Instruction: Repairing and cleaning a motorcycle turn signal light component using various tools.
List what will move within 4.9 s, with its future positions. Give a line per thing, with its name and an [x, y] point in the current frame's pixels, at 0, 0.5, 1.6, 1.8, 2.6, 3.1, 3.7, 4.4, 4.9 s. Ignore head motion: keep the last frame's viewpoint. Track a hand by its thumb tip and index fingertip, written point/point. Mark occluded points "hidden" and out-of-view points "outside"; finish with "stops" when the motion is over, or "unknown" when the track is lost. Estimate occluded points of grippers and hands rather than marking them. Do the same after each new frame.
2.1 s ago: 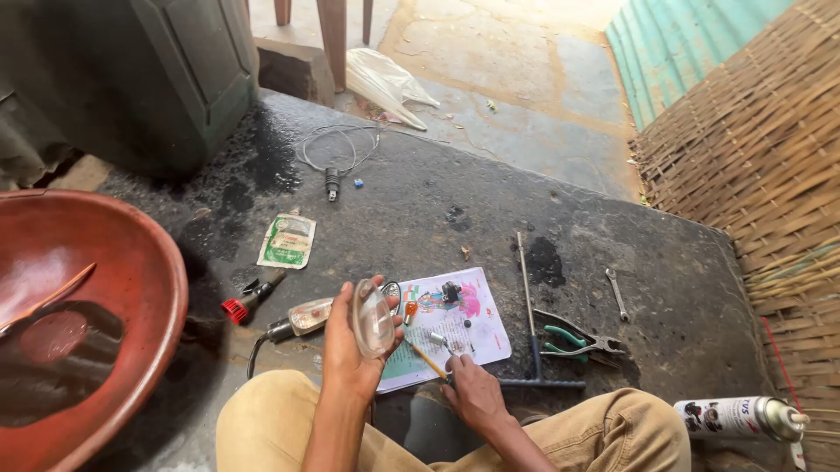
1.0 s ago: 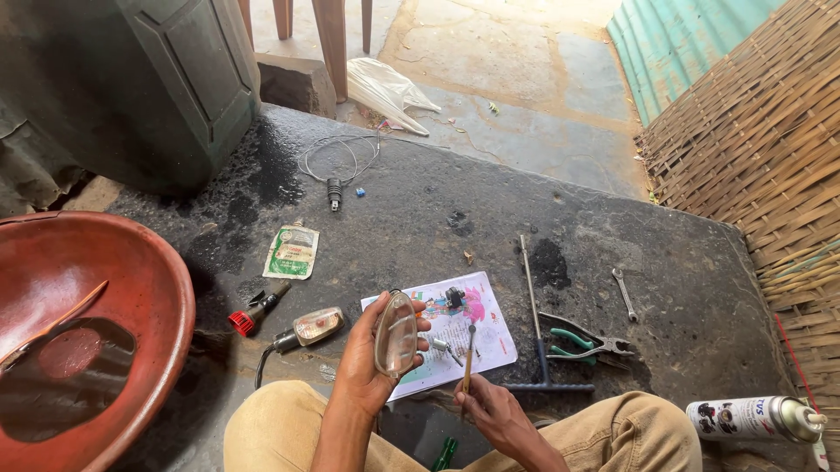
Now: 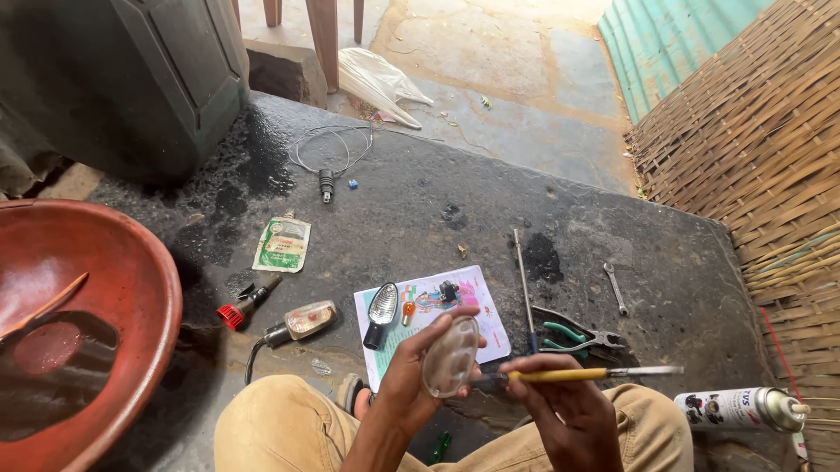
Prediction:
yellow-handled brush: [564, 375] [530, 344] [507, 355] [503, 360] [520, 351] [530, 341] [504, 365] [517, 354] [516, 359]
left hand: [442, 314]/[474, 311] [451, 317]/[480, 324] [449, 319]/[476, 325] [449, 321]/[476, 328] [450, 322]/[483, 328] [449, 325]/[482, 329] [451, 322]/[485, 329] [449, 319]/[476, 323] [451, 318]/[477, 321]
right hand: [519, 385]/[519, 366] [489, 359]/[489, 350] [477, 371]/[472, 362] [477, 367]/[479, 353] [479, 367]/[481, 359] [494, 356]/[493, 341] [470, 381]/[467, 365] [483, 369]/[481, 363] [476, 370]/[478, 359]

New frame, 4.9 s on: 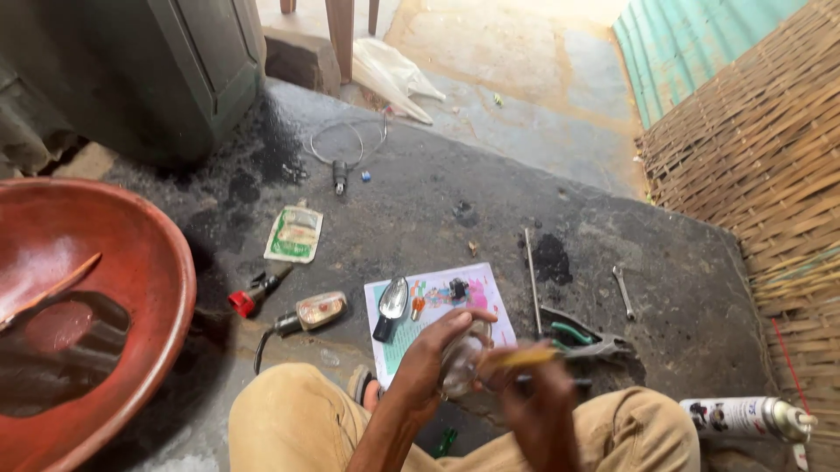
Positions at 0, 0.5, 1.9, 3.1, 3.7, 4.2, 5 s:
yellow-handled brush: [528, 358] [528, 352] [546, 334] [532, 355] [541, 358] [542, 350] [574, 329]
left hand: [464, 315]/[490, 318] [464, 315]/[489, 317] [464, 317]/[490, 320] [457, 316]/[490, 321] [456, 318]/[488, 320] [459, 317]/[490, 323] [472, 342]/[467, 311]
right hand: [487, 367]/[490, 357] [490, 369]/[494, 356] [503, 345]/[509, 332] [497, 364]/[495, 352] [501, 357]/[499, 345] [510, 359]/[507, 344] [536, 343]/[535, 338]

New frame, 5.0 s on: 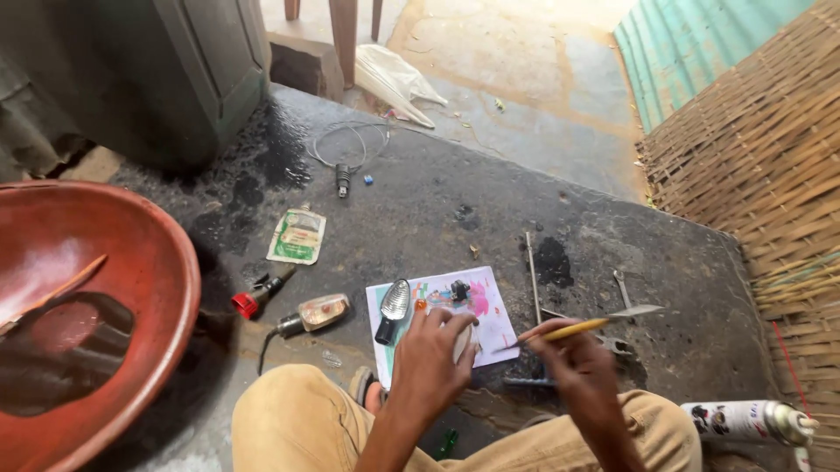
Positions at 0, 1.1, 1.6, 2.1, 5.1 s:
clear oval lens cover: [462, 345] [445, 337] [455, 351] hidden [443, 353]
yellow-handled brush: [575, 329] [457, 431] stops
grey cleaning cloth: hidden hidden [509, 394] [460, 413] [552, 402]
left hand: [473, 341]/[468, 310] [419, 300]/[437, 292] [453, 312]/[479, 315] [462, 321]/[486, 324] [439, 312]/[477, 333]

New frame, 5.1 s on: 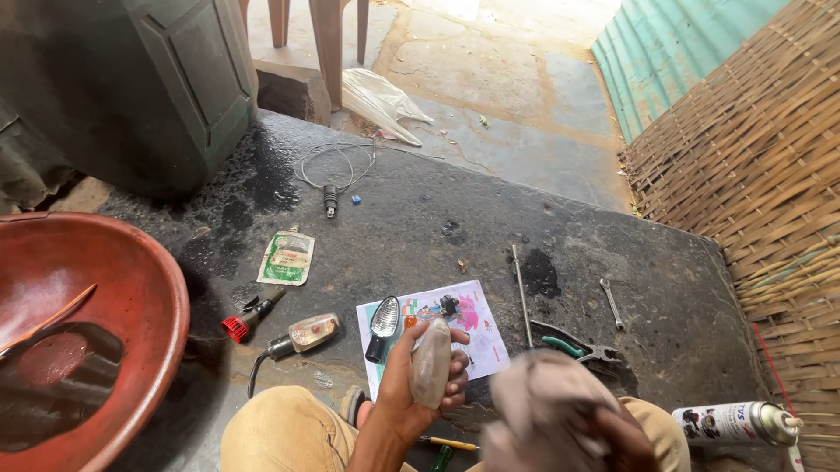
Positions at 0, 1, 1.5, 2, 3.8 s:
clear oval lens cover: [430, 363] [441, 350] hidden hidden [426, 372]
grey cleaning cloth: [545, 409] [451, 390] [430, 367] [419, 373] hidden
left hand: [425, 322]/[463, 342] [411, 317]/[468, 304] [397, 322]/[427, 309] [384, 323]/[414, 305] [409, 318]/[443, 343]
right hand: [453, 457]/[469, 431] outside/[470, 437] [427, 444]/[443, 410] [425, 404]/[419, 378] [458, 455]/[459, 425]

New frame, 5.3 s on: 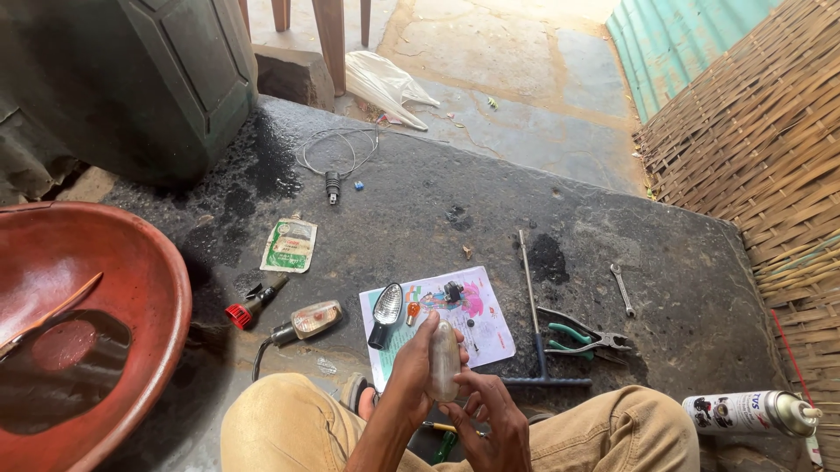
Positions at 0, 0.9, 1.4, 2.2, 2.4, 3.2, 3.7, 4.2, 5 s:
clear oval lens cover: [444, 362] [445, 364] [444, 361] [444, 358] [441, 358] [465, 371] [529, 353] [481, 371] [416, 357]
black signal housing with chrome reflector: [386, 313] [386, 313] [386, 313] [386, 313] [386, 313] [386, 313] [386, 313] [394, 305] [413, 247]
left hand: [430, 314]/[458, 338] [429, 314]/[457, 337] [426, 313]/[454, 334] [426, 312]/[454, 335] [424, 310]/[456, 337] [450, 333]/[473, 350] [399, 304]/[404, 305] [405, 317]/[369, 290] [424, 263]/[394, 237]
right hand: [446, 406]/[459, 382] [444, 408]/[465, 386] [441, 403]/[466, 372] [444, 400]/[463, 377] [444, 406]/[458, 385] [469, 397]/[474, 358] [550, 348]/[525, 341] [482, 380]/[479, 353] [416, 314]/[434, 300]

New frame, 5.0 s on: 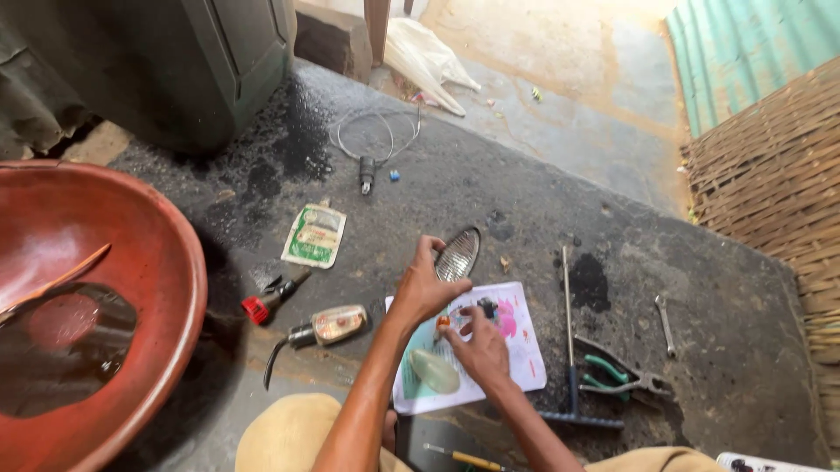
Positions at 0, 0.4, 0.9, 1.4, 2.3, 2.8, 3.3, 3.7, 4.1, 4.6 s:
black signal housing with chrome reflector: [453, 261] [479, 272] [483, 288] [426, 269] [477, 308] [477, 310] [476, 310] [470, 307] stops
amber bulb: [442, 325] [488, 332] [566, 343] hidden hidden hidden hidden hidden hidden hidden
metal bulb socket with wires: [467, 361] [467, 361] [467, 361] [467, 361] [511, 356] [496, 333] [500, 327] stops
left hand: [465, 282]/[433, 246] [472, 264]/[482, 260] [476, 273]/[487, 283] [422, 249]/[425, 253] [459, 271]/[485, 298] [460, 273]/[485, 299] [460, 273]/[475, 294] [457, 273]/[460, 284] [457, 272]/[461, 286] [457, 271]/[452, 280]
right hand: [443, 330]/[463, 315] [473, 325]/[473, 315] [584, 357]/[570, 334] [477, 388]/[485, 371] [545, 388]/[530, 386] [522, 364]/[526, 350] [506, 350]/[517, 345] [493, 355]/[510, 350] [497, 349]/[513, 349] [491, 347]/[508, 344]

